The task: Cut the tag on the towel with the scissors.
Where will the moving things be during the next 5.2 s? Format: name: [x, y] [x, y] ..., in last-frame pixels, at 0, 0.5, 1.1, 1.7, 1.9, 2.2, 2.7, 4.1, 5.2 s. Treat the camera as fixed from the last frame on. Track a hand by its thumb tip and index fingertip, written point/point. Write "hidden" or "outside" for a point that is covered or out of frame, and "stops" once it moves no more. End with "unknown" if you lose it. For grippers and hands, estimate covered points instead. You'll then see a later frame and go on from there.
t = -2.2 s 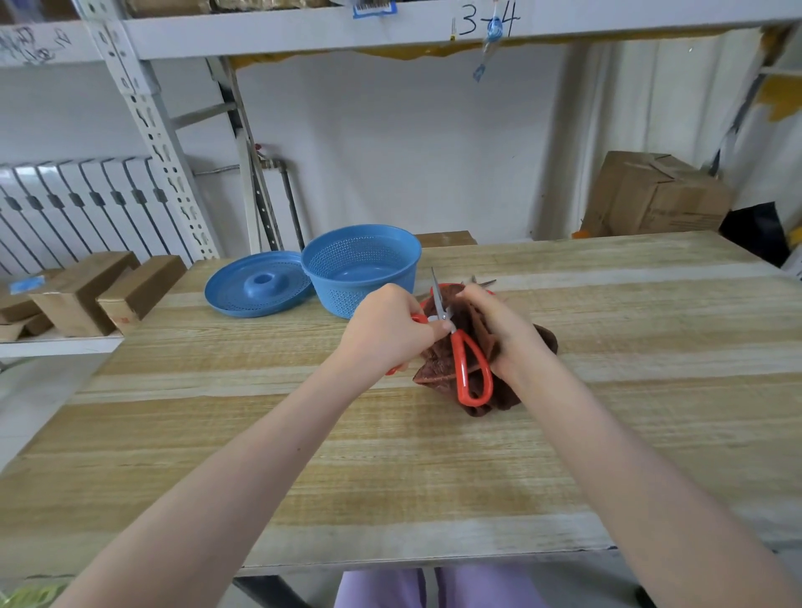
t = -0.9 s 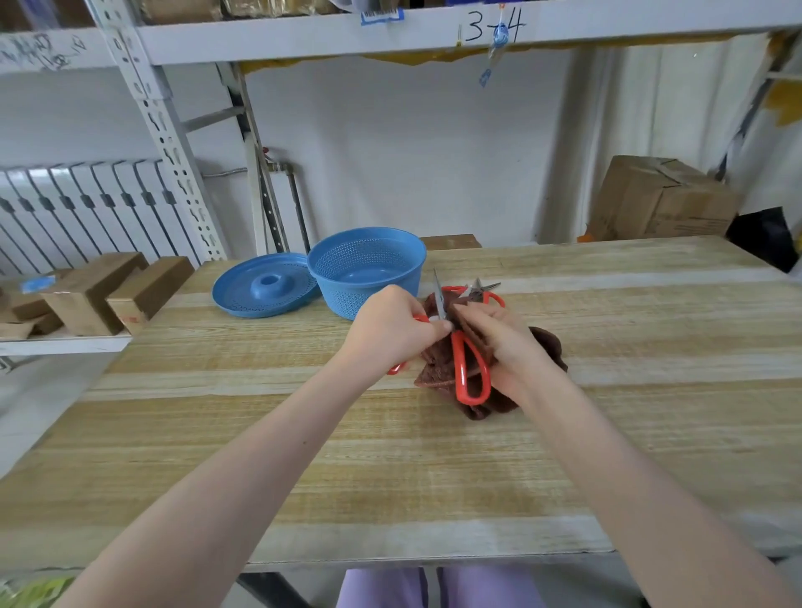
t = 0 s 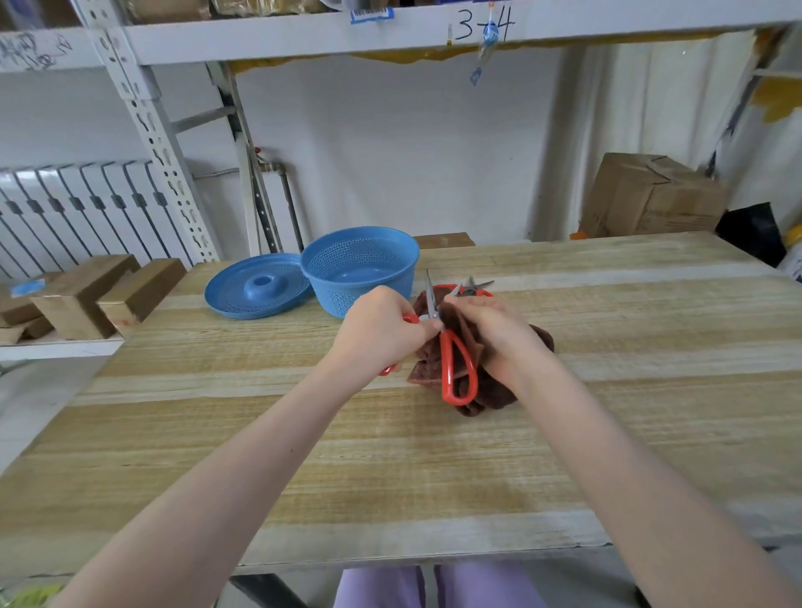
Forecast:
right hand: [442, 297]/[435, 311] [437, 304]/[430, 317] [445, 295]/[440, 305] [452, 319]/[428, 303] [448, 307]/[440, 310] [450, 299]/[448, 321] [450, 306]/[440, 305] [442, 299]/[434, 303] [455, 294]/[453, 300]

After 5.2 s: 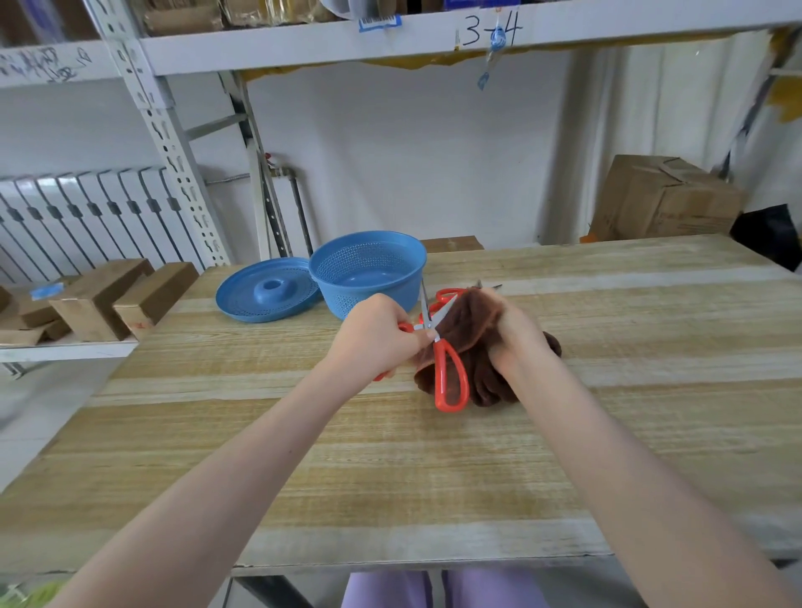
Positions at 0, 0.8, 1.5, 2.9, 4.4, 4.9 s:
red-handled scissors: [436, 338] [428, 344] [437, 332] [428, 340] [428, 298] [397, 281]
brown towel: [476, 349] [475, 337] [477, 356] [475, 356] [467, 400] [467, 400]
left hand: [433, 327]/[401, 351] [423, 332]/[390, 351] [430, 319]/[398, 342] [424, 327]/[392, 346] [407, 280]/[404, 292] [396, 290]/[388, 293]
right hand: [461, 298]/[459, 304] [468, 295]/[453, 302] [447, 307]/[444, 294] [441, 301]/[428, 313] [402, 305]/[417, 297] [435, 310]/[415, 299]

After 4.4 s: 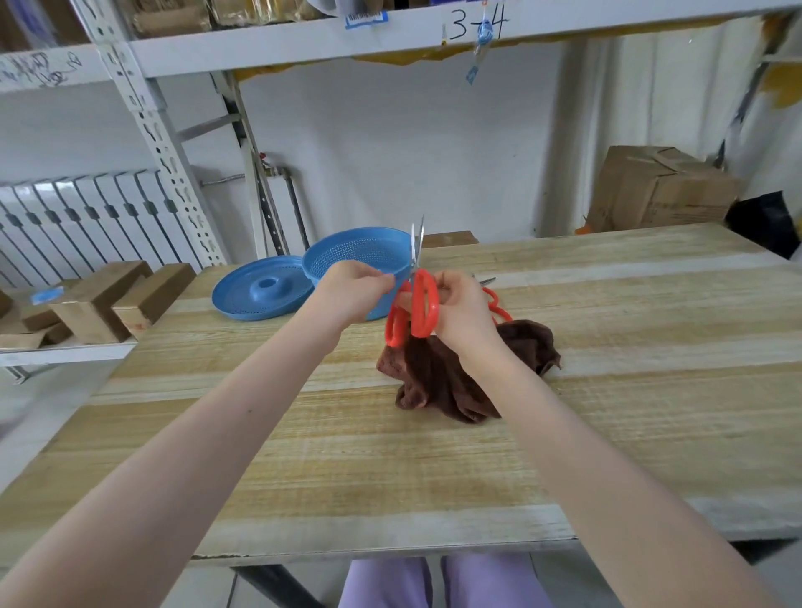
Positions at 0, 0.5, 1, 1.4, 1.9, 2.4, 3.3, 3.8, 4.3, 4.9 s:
red-handled scissors: [416, 291] [386, 275] [370, 302] [365, 310] [389, 324] [396, 350] [363, 361] [375, 354] stops
brown towel: [454, 372] [454, 372] [454, 372] [428, 389] [448, 337] [441, 364] [404, 371] [398, 372] stops
left hand: [395, 274]/[393, 286] [385, 284]/[377, 287] [396, 297]/[351, 307] [390, 306]/[339, 318] [412, 327]/[355, 326] [408, 357]/[367, 347] [374, 370]/[327, 362] [387, 364]/[338, 352] stops
right hand: [390, 298]/[406, 291] [424, 303]/[403, 293] [406, 320]/[394, 339] [376, 409]/[385, 415] [448, 296]/[425, 302] [400, 327]/[388, 332] [366, 343]/[359, 349] [373, 335]/[366, 343] stops

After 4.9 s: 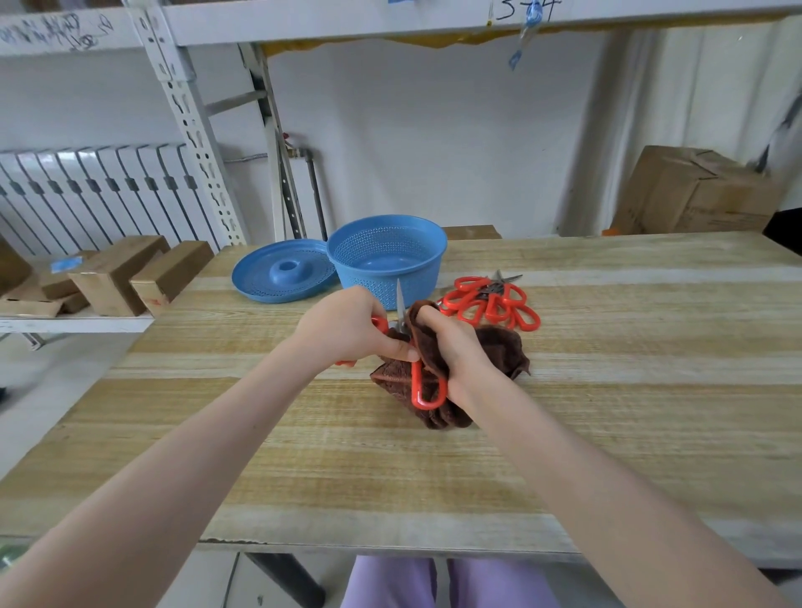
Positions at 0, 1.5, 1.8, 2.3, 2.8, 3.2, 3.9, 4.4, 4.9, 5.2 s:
red-handled scissors: [409, 341] [411, 334] [412, 332] [412, 326] [414, 327] [417, 327] [419, 324] [425, 318] [428, 318] [434, 323]
brown towel: [449, 366] [446, 365] [446, 363] [446, 357] [447, 359] [448, 358] [449, 355] [454, 355] stops
left hand: [419, 356]/[370, 337] [425, 349]/[371, 328] [427, 347]/[374, 327] [429, 341]/[373, 322] [429, 344]/[374, 321] [431, 341]/[375, 319] [435, 337]/[377, 314] [439, 331]/[382, 314] [445, 335]/[390, 320] [448, 339]/[395, 322]
right hand: [406, 323]/[397, 330] [413, 315]/[402, 322] [414, 313]/[404, 321] [415, 311]/[404, 316] [415, 308]/[403, 315] [417, 309]/[407, 316] [422, 306]/[409, 314] [438, 304]/[421, 311] stops

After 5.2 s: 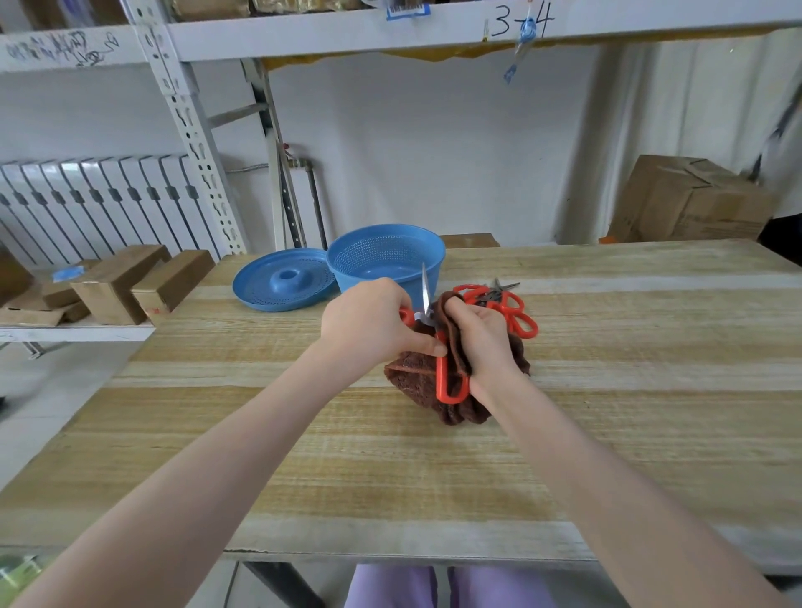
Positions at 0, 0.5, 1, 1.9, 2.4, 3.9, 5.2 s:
right hand: [437, 310]/[424, 322] [437, 315]/[440, 331] [430, 312]/[423, 326] [437, 313]/[425, 323] [432, 310]/[428, 321] [442, 325]/[436, 340] [447, 317]/[428, 323]

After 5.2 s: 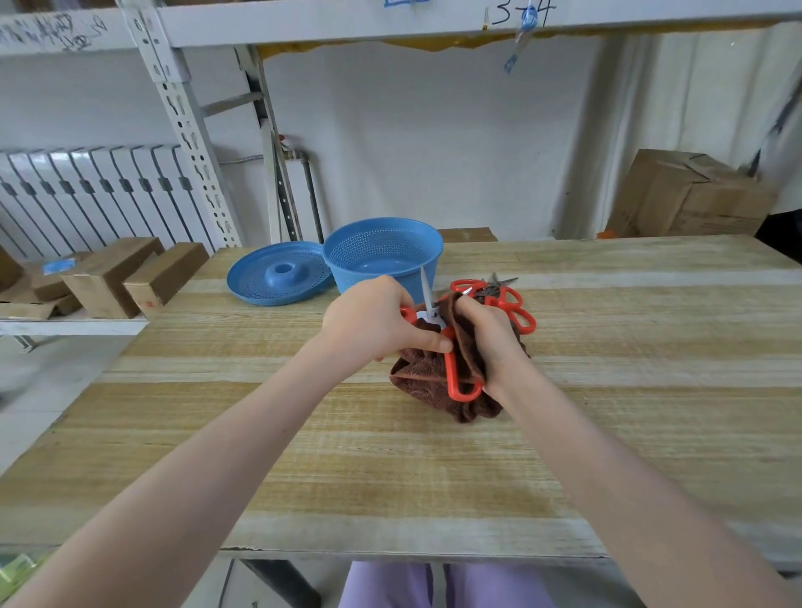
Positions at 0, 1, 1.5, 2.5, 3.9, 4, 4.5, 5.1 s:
red-handled scissors: [439, 327] [438, 325] [436, 327] [430, 327] [423, 316] [422, 317] [438, 322] [436, 321]
left hand: [452, 346]/[394, 326] [449, 342]/[391, 320] [449, 345]/[391, 320] [443, 341]/[390, 327] [439, 334]/[378, 314] [439, 335]/[376, 315] [451, 341]/[393, 322] [450, 334]/[394, 320]

